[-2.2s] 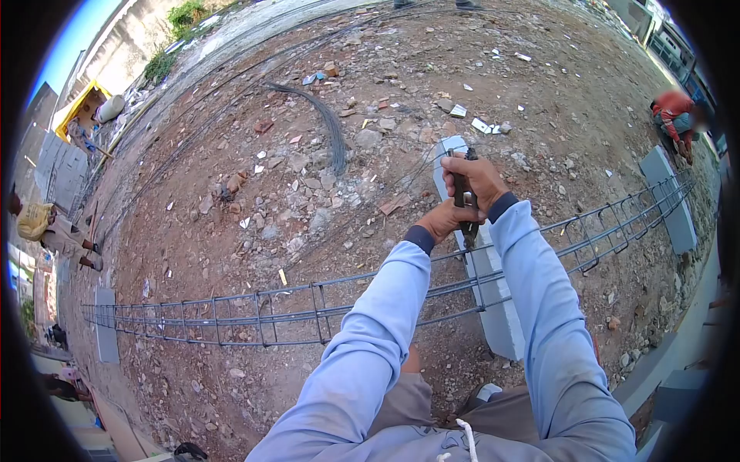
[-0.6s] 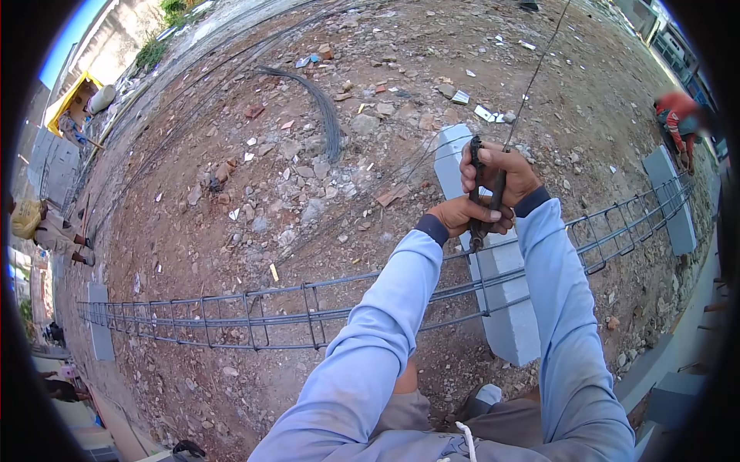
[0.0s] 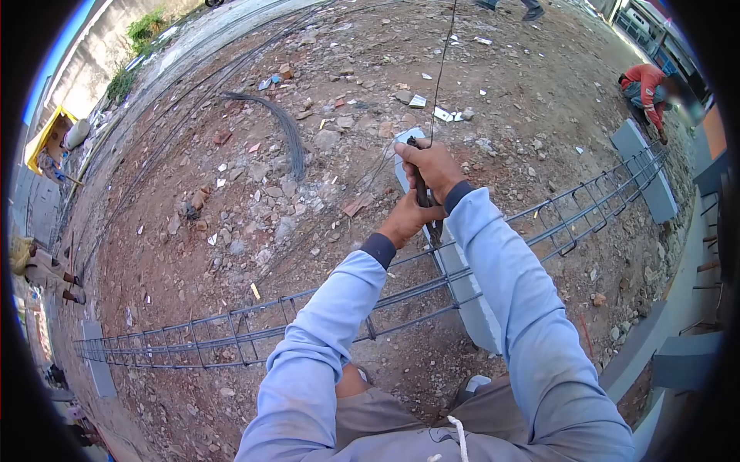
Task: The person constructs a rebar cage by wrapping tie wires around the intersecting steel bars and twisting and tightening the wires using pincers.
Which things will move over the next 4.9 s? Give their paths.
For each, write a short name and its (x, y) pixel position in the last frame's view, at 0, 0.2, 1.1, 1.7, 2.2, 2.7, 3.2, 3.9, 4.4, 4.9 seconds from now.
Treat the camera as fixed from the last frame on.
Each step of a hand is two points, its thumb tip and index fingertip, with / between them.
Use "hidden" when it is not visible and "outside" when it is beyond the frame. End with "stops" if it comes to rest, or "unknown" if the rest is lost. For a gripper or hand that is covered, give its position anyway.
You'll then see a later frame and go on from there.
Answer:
dark steel pincers: (424, 194) (431, 154) (429, 196) (413, 150) (424, 191) (409, 154) (413, 156) (474, 199) (492, 223) (572, 287)
thin tie wire: (438, 87) (447, 78) (440, 95) (435, 107) (441, 105) (389, 125) hidden hidden (503, 232) (546, 276)
left hand: (446, 213)/(444, 199) (451, 197)/(439, 189) (447, 201)/(452, 203) (442, 190)/(443, 187) (444, 203)/(449, 194) (439, 207)/(445, 197) (436, 211)/(435, 196) (471, 233)/(472, 218) (501, 243)/(490, 249) (543, 286)/(544, 284)
right hand: (397, 146)/(406, 161) (419, 134)/(428, 151) (416, 147)/(416, 160) (402, 154)/(435, 155) (411, 158)/(408, 166) (406, 175)/(440, 158) (422, 174)/(431, 169) (493, 192)/(491, 201) (531, 210)/(519, 216) (596, 281)/(600, 285)

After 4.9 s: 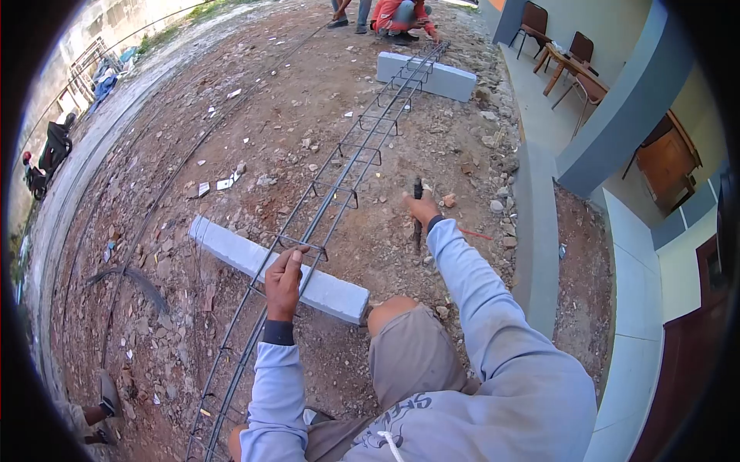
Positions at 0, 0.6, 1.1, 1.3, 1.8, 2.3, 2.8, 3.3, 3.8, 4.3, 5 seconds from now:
thin tie wire: (298, 245) (323, 262) (326, 276) (335, 282) (383, 270) (417, 171) (456, 73) (402, 84) (392, 111) (390, 110) (374, 101)
small white block chunk: hidden hidden hidden hidden (467, 402) (508, 228) (493, 155) (482, 183) (473, 206) (462, 202) hidden
left hand: (298, 253)/(307, 250) (326, 268)/(333, 264) (324, 284)/(333, 285) (330, 293)/(338, 296) (383, 289)/(385, 291) (424, 176)/(420, 184) (450, 70)/(451, 77) (400, 84)/(399, 86) (392, 113)/(391, 114) (389, 114)/(387, 114) (377, 122)/(375, 124)
right hand: (404, 196)/(419, 194) (445, 355)/(450, 351) (442, 396)/(452, 392) (442, 415)/(454, 411) (459, 413)/(482, 396) (511, 235)/(517, 209) (493, 157)/(499, 140) (486, 178)/(493, 172) (494, 174)/(496, 177) (482, 163)/(484, 169) (454, 119)/(456, 121)

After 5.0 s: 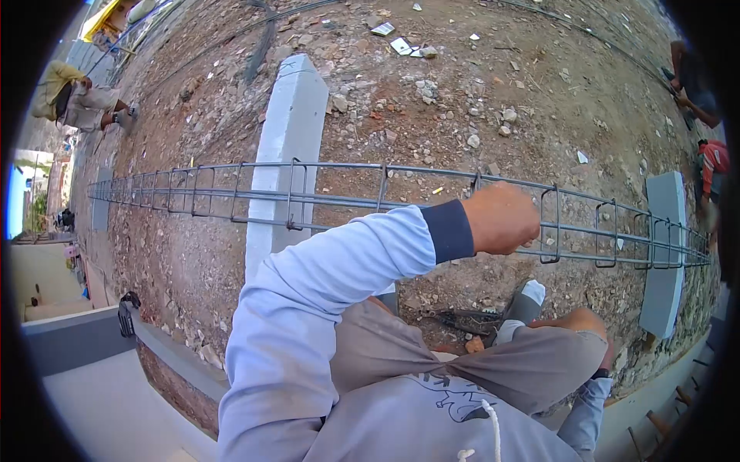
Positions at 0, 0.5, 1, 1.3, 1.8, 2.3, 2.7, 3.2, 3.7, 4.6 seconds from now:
thin tie wire: (541, 233) (492, 205) (344, 223) (299, 178) (309, 185) (303, 165) (307, 168) (301, 155) (295, 156) (293, 159)
left hand: (523, 241)/(520, 235) (453, 213)/(451, 198) (330, 208)/(331, 183) (289, 170)/(287, 166) (294, 168)/(296, 166) (295, 156)/(292, 158) (299, 156)/(301, 159) (302, 156)/(304, 152) (290, 155)/(289, 155) (284, 159)/(280, 159)
right hand: (597, 337)/(596, 338) (534, 237)/(515, 201) (400, 296)/(388, 274) (349, 230)/(346, 213) (328, 195)/(331, 200) (309, 178)/(310, 179) (311, 182)/(308, 173) (298, 160)/(312, 168) (297, 157)/(316, 156) (304, 162)/(300, 157)

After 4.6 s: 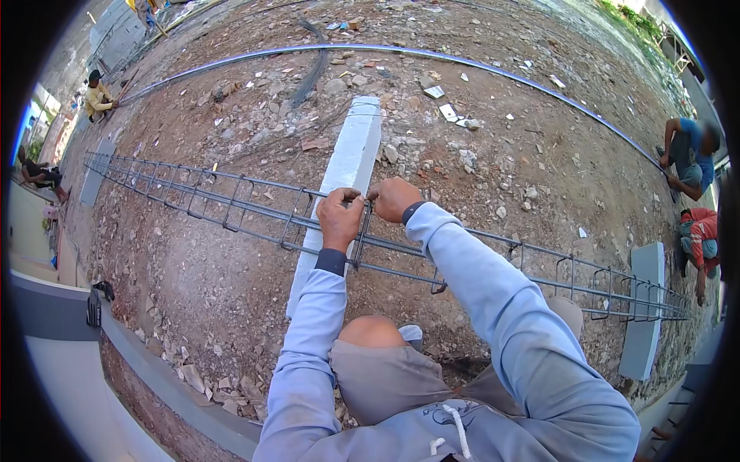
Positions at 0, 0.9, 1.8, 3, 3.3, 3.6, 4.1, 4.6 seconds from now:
thin tie wire: (367, 200) (359, 202) (359, 205) (379, 202) (377, 193) (374, 175) (374, 179) (375, 160)
left hand: (360, 197)/(354, 196) (349, 197)/(345, 192) (357, 217)/(350, 192) (373, 213)/(373, 204) (382, 211)/(374, 203) (378, 202)/(373, 204) (378, 202)/(372, 199) (383, 193)/(370, 201)
right hand: (378, 205)/(371, 200) (376, 202)/(375, 199) (376, 203)/(375, 200) (386, 212)/(390, 205) (388, 198)/(387, 190) (387, 178)/(382, 174) (394, 194)/(394, 193) (397, 197)/(394, 177)

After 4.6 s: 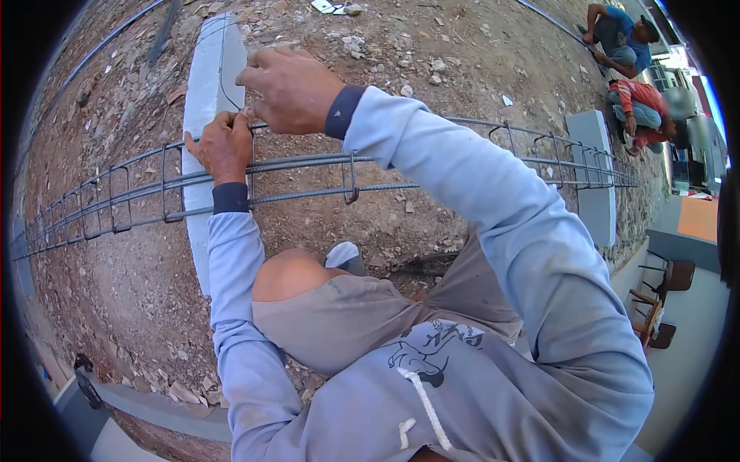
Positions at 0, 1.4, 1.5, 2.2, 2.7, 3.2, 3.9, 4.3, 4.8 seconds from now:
dark steel pincers: (425, 267) (406, 244) (401, 241) (407, 215) (411, 175) (393, 124) (258, 48) (245, 53) (238, 54)
thin tie wire: (223, 75) (204, 72) (196, 72) (203, 72) (204, 71) (209, 69) (214, 76) (209, 76) (203, 71)
left hand: (249, 109)/(238, 125) (242, 107)/(237, 119) (242, 109)/(237, 121) (243, 110)/(238, 123) (243, 109)/(237, 124) (234, 123)/(235, 119) (221, 127)/(225, 115) (223, 120)/(227, 109) (226, 114)/(226, 97)
right hand: (256, 105)/(245, 83) (406, 251)/(408, 244) (401, 250)/(403, 243) (396, 206)/(406, 199) (430, 177)/(397, 150) (395, 127)/(375, 96) (263, 21)/(261, 12) (260, 12)/(246, 17) (238, 15)/(232, 32)

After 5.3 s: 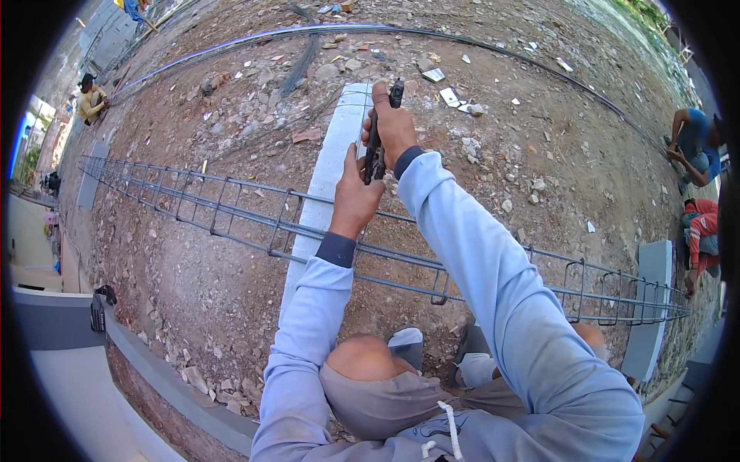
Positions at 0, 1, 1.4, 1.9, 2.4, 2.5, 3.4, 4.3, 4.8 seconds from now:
dark steel pincers: (379, 136) (376, 143) (386, 132) (361, 123) (359, 155) (362, 153) (354, 152) (368, 129) (358, 152)
thin tie wire: (361, 121) (430, 42) (457, 34) (327, 69) (338, 32) (333, 28) (394, 15) (406, 3) (332, 28)
left hand: (381, 176)/(354, 149) (394, 154)/(397, 163) (402, 156)/(382, 140) (386, 145)/(385, 152) (380, 161)/(389, 157) (385, 160)/(389, 149) (379, 151)/(388, 151) (388, 137)/(361, 126) (378, 150)/(386, 142)
right hand: (377, 85)/(368, 118) (375, 87)/(355, 89) (388, 72)/(385, 89) (329, 103)/(372, 96) (338, 89)/(339, 101) (338, 86)/(345, 98) (342, 89)/(322, 93) (350, 70)/(360, 92) (341, 92)/(328, 107)

